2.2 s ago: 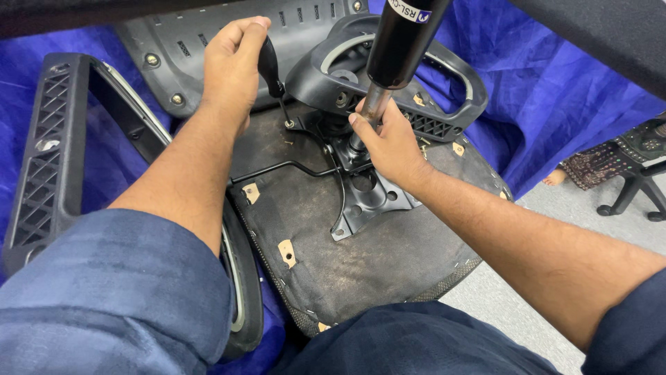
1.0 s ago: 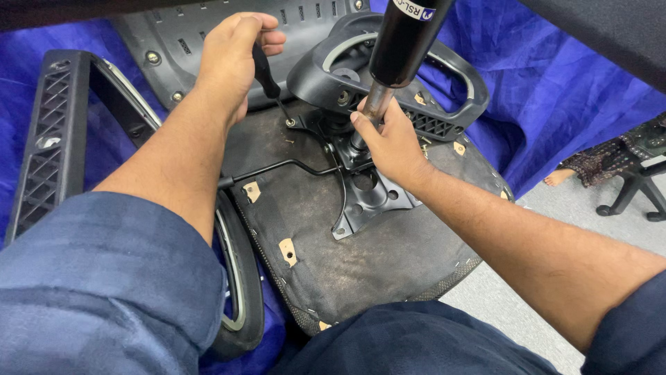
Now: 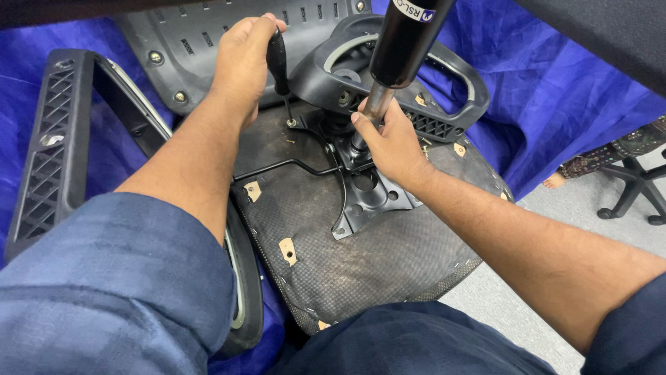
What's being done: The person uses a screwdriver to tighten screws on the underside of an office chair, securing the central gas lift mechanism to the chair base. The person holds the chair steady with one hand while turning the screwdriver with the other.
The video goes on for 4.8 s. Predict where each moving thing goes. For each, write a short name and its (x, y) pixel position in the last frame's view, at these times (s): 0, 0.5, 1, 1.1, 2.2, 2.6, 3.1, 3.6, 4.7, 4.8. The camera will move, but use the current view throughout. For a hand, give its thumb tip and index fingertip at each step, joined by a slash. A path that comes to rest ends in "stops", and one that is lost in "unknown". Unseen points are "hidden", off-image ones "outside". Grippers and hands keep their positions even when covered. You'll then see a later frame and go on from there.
left hand: (271, 20)/(284, 32) (275, 19)/(271, 37) (283, 23)/(281, 44) (286, 22)/(278, 47) (262, 22)/(282, 39) (274, 20)/(283, 37) (283, 26)/(281, 35) (290, 26)/(280, 51) (277, 23)/(290, 35) (280, 21)/(290, 36)

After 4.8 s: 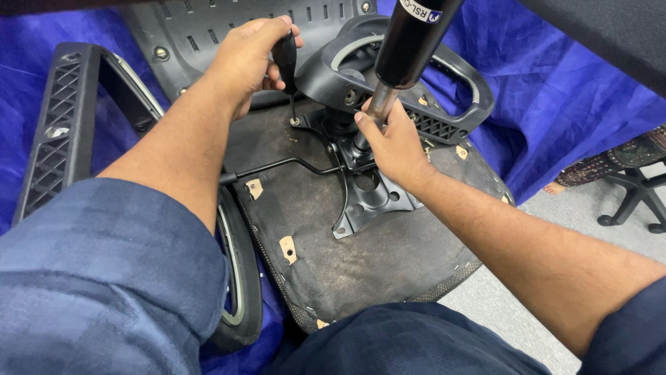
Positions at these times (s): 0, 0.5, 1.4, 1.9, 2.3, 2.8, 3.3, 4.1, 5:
left hand: (286, 21)/(295, 36) (289, 24)/(289, 46) (301, 31)/(299, 40) (304, 23)/(288, 39) (307, 27)/(282, 39) (304, 21)/(302, 41) (287, 27)/(302, 35) (302, 32)/(286, 42) (271, 49)/(285, 62)

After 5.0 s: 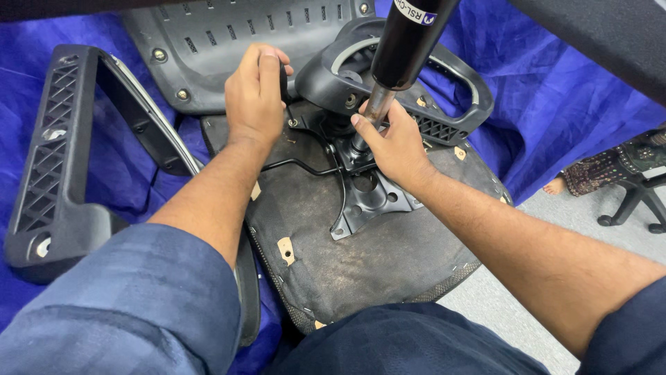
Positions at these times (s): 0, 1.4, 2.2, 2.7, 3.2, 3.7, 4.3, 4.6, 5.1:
black-handled screwdriver: (282, 89) (257, 106) (259, 110) (272, 115) (273, 117) (264, 110) (275, 101) stops
left hand: (270, 51)/(284, 63) (246, 66)/(227, 80) (248, 105)/(218, 100) (249, 112)/(248, 112) (261, 123)/(266, 116) (267, 91)/(240, 121) (250, 98)/(242, 89) (266, 71)/(236, 71) (272, 75)/(243, 71)

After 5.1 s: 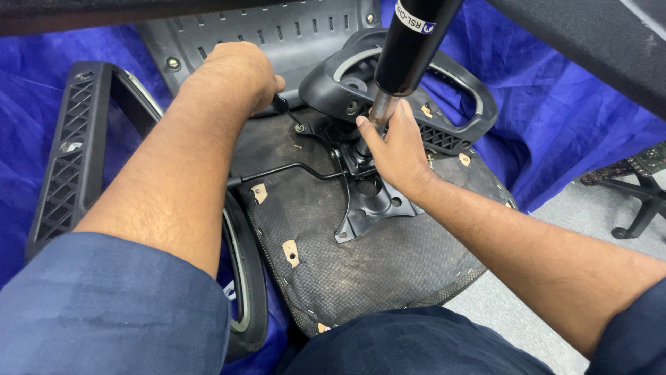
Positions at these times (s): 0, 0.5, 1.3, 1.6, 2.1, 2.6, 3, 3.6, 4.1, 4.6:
black-handled screwdriver: (279, 102) (283, 100) (279, 96) (280, 95) (291, 88) (290, 87) (291, 83) (289, 87) (292, 87) (284, 87)
left hand: (278, 81)/(250, 78) (280, 71)/(259, 84) (278, 56)/(255, 101) (276, 59)/(265, 51) (293, 65)/(277, 73) (299, 46)/(277, 49) (277, 38)/(288, 61) (291, 53)/(281, 66) (301, 53)/(296, 65) (286, 42)/(291, 60)

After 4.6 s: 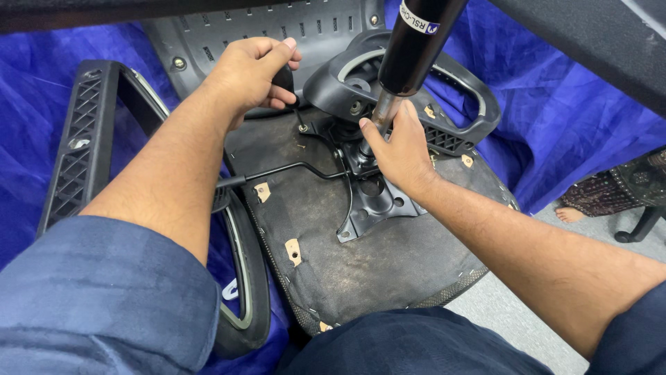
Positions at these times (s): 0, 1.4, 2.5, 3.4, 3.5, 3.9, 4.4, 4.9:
black-handled screwdriver: (287, 87) (296, 91) (296, 96) (298, 98) (297, 98) (297, 96) (296, 99) (291, 96)
left hand: (291, 43)/(295, 61) (301, 67)/(302, 75) (297, 71)/(309, 77) (306, 74)/(297, 80) (304, 75)/(297, 76) (306, 70)/(303, 78) (307, 74)/(291, 78) (283, 68)/(300, 72)

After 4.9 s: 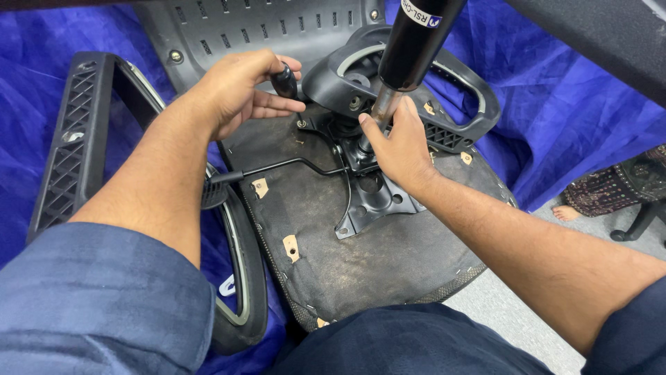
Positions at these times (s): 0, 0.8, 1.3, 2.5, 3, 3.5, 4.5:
left hand: (280, 64)/(297, 68) (298, 73)/(295, 76) (303, 73)/(290, 76) (310, 72)/(273, 87) (290, 54)/(275, 70) (277, 34)/(289, 78) (277, 38)/(297, 49)

